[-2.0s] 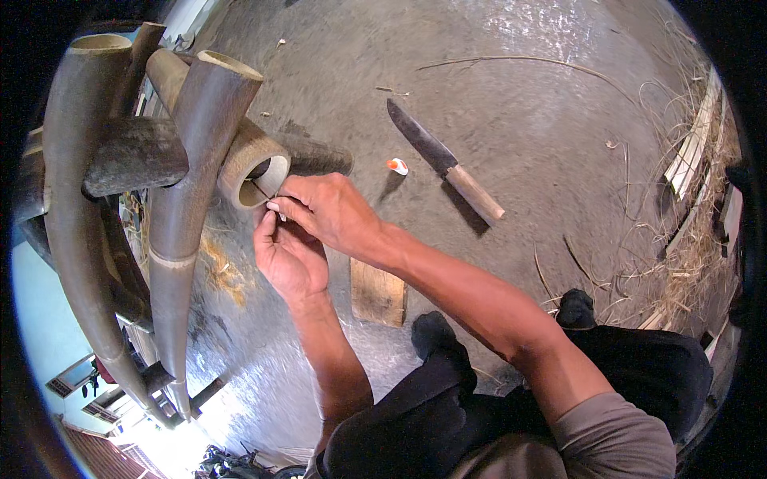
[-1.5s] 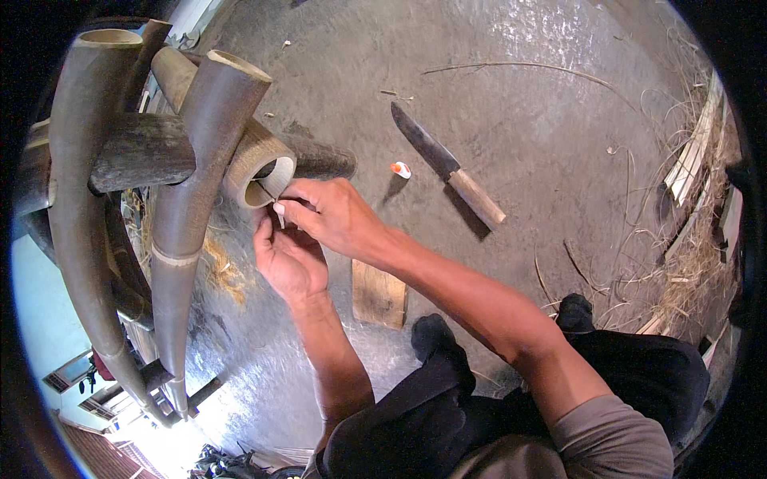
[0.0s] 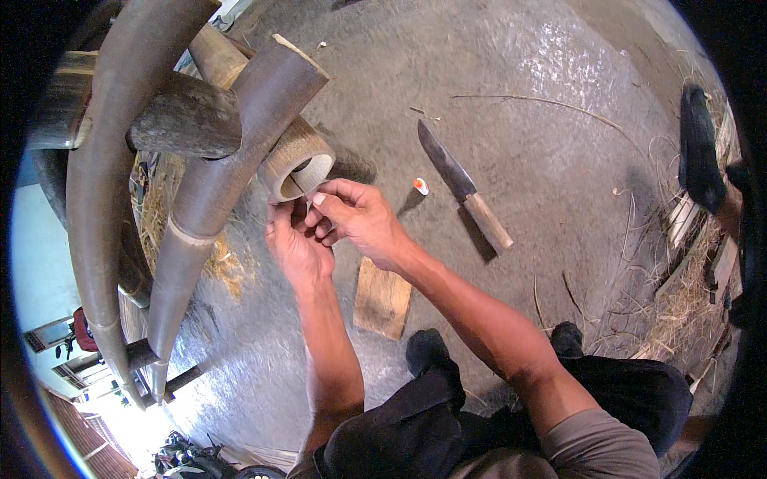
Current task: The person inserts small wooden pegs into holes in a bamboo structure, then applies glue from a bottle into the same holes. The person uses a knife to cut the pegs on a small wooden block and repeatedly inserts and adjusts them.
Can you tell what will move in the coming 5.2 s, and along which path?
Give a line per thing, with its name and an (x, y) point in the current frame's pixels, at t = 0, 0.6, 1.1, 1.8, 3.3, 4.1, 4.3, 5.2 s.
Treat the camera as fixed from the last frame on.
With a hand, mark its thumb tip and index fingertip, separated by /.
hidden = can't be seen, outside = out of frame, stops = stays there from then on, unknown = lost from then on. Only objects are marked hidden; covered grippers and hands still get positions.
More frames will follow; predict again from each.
small thin wooden peg: (308, 201) (312, 198) (308, 192) (322, 179) (296, 207) (303, 214) (291, 210) (287, 216)
left hand: (276, 198)/(296, 199) (294, 184)/(295, 177) (299, 176)/(297, 169) (305, 180)/(305, 166) (296, 209)/(286, 185) (288, 221)/(287, 198) (291, 216)/(291, 197) (287, 223)/(297, 218)
right hand: (319, 194)/(309, 204) (320, 190)/(313, 202) (320, 185)/(314, 194) (346, 196)/(337, 200) (408, 235)/(403, 242) (427, 232)/(422, 239) (421, 234)/(417, 243) (493, 207)/(503, 193)

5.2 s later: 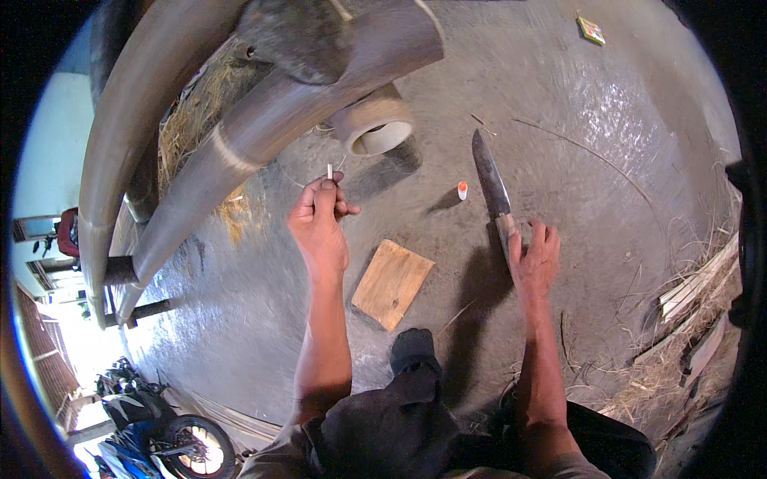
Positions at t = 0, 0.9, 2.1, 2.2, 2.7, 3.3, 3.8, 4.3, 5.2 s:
large knife with wooden handle: (500, 208) (466, 273) (391, 268) (375, 269) (393, 267) (387, 260) (363, 267) (366, 275) (395, 252)
small thin wooden peg: (330, 174) (384, 259) (384, 261) (384, 261) (382, 261) hidden hidden hidden (367, 282)
left hand: (328, 180)/(339, 178) (378, 264)/(378, 260) (381, 267)/(378, 266) (382, 268)/(381, 267) (380, 267)/(380, 265) (379, 273)/(376, 271) (376, 287)/(378, 287) (371, 279)/(375, 277) (361, 287)/(364, 293)
right hand: (519, 231)/(532, 222) (470, 312)/(479, 299) (418, 302)/(433, 292) (411, 305)/(427, 295) (415, 298)/(432, 289) (416, 301)/(427, 279) (386, 299)/(389, 264) (380, 299)/(387, 253) (414, 283)/(415, 248)

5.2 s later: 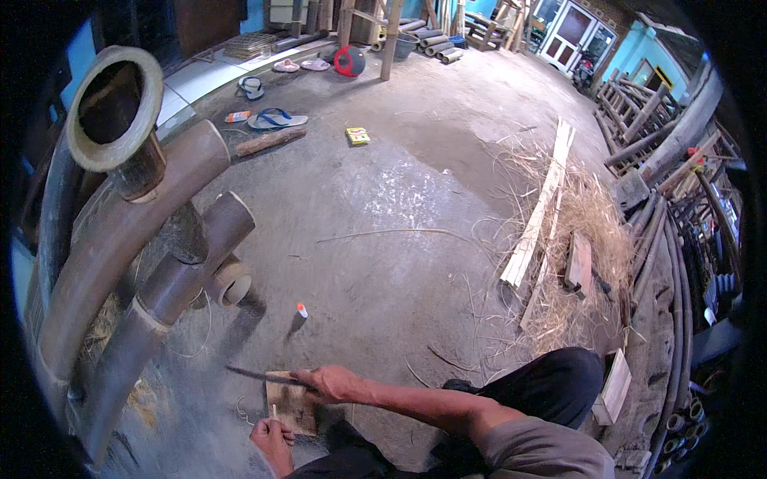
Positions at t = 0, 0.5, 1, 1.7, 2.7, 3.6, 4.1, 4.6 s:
large knife with wooden handle: (282, 380) (267, 393) (271, 393) (272, 411) (266, 392) (269, 400) (266, 400) (275, 387)
small thin wooden peg: (274, 412) (274, 414) hidden hidden (289, 407) (281, 400) (274, 399) (266, 398)
left hand: (273, 418)/(278, 422) (270, 416)/(274, 421) (288, 410)/(288, 410) (283, 412)/(291, 414) (277, 403)/(279, 399) (276, 407)/(282, 407) (279, 411)/(280, 411) (256, 403)/(259, 399)
right hand: (310, 396)/(294, 370) (297, 411)/(280, 391) (302, 411)/(289, 393) (309, 416)/(286, 392) (302, 411)/(290, 393) (301, 415)/(290, 389) (301, 417)/(287, 395) (298, 404)/(291, 396)

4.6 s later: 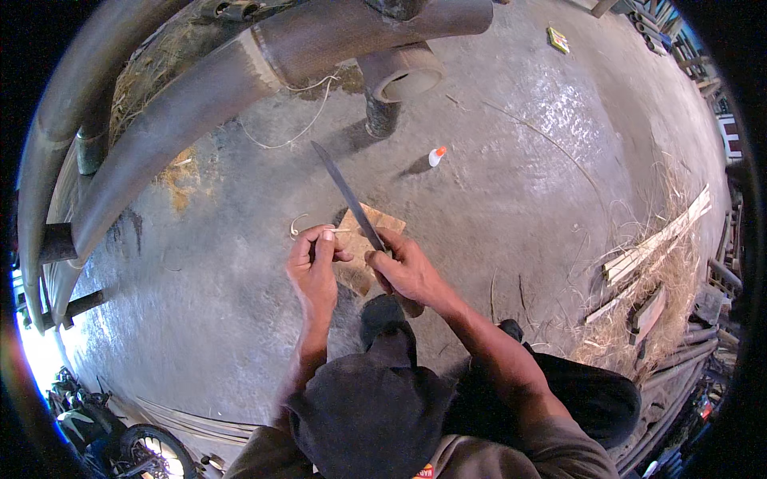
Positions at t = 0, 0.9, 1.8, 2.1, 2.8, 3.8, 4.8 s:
large knife with wooden handle: (366, 225) (344, 246) (411, 208) (423, 220) (436, 226) stops
small thin wooden peg: (340, 231) hidden (339, 236) (335, 237) (378, 174) (378, 112) (376, 109)
left hand: (325, 232)/(329, 228) (338, 244)/(345, 247) (324, 240)/(328, 251) (329, 234)/(335, 242) (356, 166)/(363, 174) (365, 114)/(367, 102) (354, 121)/(368, 99)
right hand: (374, 256)/(367, 241) (376, 273)/(370, 231) (426, 240)/(425, 206) (432, 240)/(441, 210) (387, 195)/(393, 189) (381, 120)/(387, 129) (379, 116)/(386, 125)

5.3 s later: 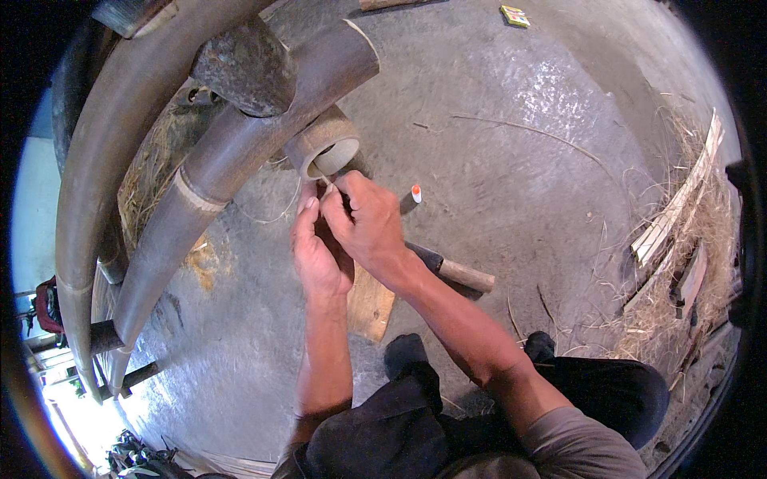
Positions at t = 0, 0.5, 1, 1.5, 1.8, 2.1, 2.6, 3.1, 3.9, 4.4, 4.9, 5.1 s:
left hand: (311, 202)/(321, 171) (303, 203)/(314, 172) (293, 197)/(316, 176) (295, 197)/(312, 173) (298, 197)/(313, 173) (301, 197)/(315, 170) (307, 195)/(316, 167) (310, 195)/(320, 172) (295, 194)/(307, 168) (311, 185)/(317, 156) stops
right hand: (331, 191)/(341, 193) (321, 194)/(333, 197) (321, 197)/(327, 193) (322, 193)/(323, 192) (322, 190)/(323, 190) (322, 190)/(323, 189) (323, 188)/(325, 190) (324, 188)/(324, 187) (333, 186)/(331, 188) (333, 190)/(334, 175) stops

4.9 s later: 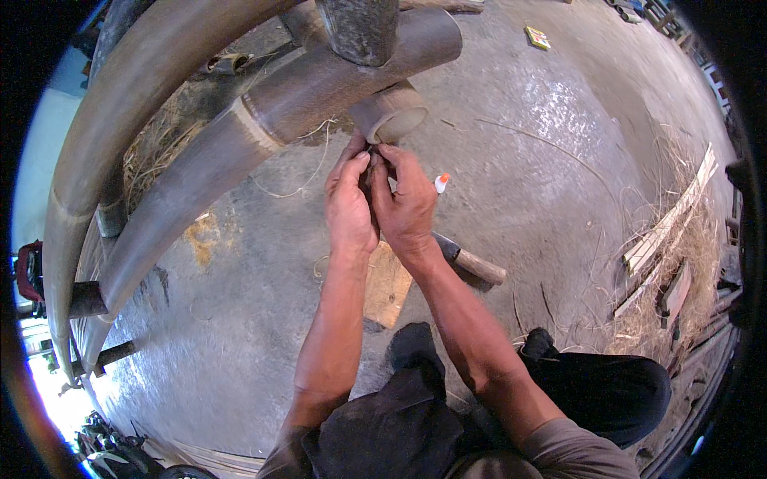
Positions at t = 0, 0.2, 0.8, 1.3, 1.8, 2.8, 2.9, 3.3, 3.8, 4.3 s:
large knife with wooden handle: (452, 250) (452, 250) (452, 250) (452, 250) (452, 250) (395, 276) stops
small thin wooden peg: (372, 148) (371, 149) (370, 150) (367, 154) (383, 260) hidden hidden hidden hidden hidden
left hand: (358, 153)/(369, 129) (356, 154)/(365, 131) (359, 155)/(367, 141) (344, 162)/(343, 146) (375, 264)/(375, 254) (359, 268)/(359, 256) stops
right hand: (376, 163)/(383, 150) (375, 161)/(383, 149) (373, 167)/(378, 162) (364, 164)/(361, 170) (392, 261)/(398, 261) (412, 304)/(427, 295) (410, 304)/(425, 296) (411, 302)/(427, 298) stops

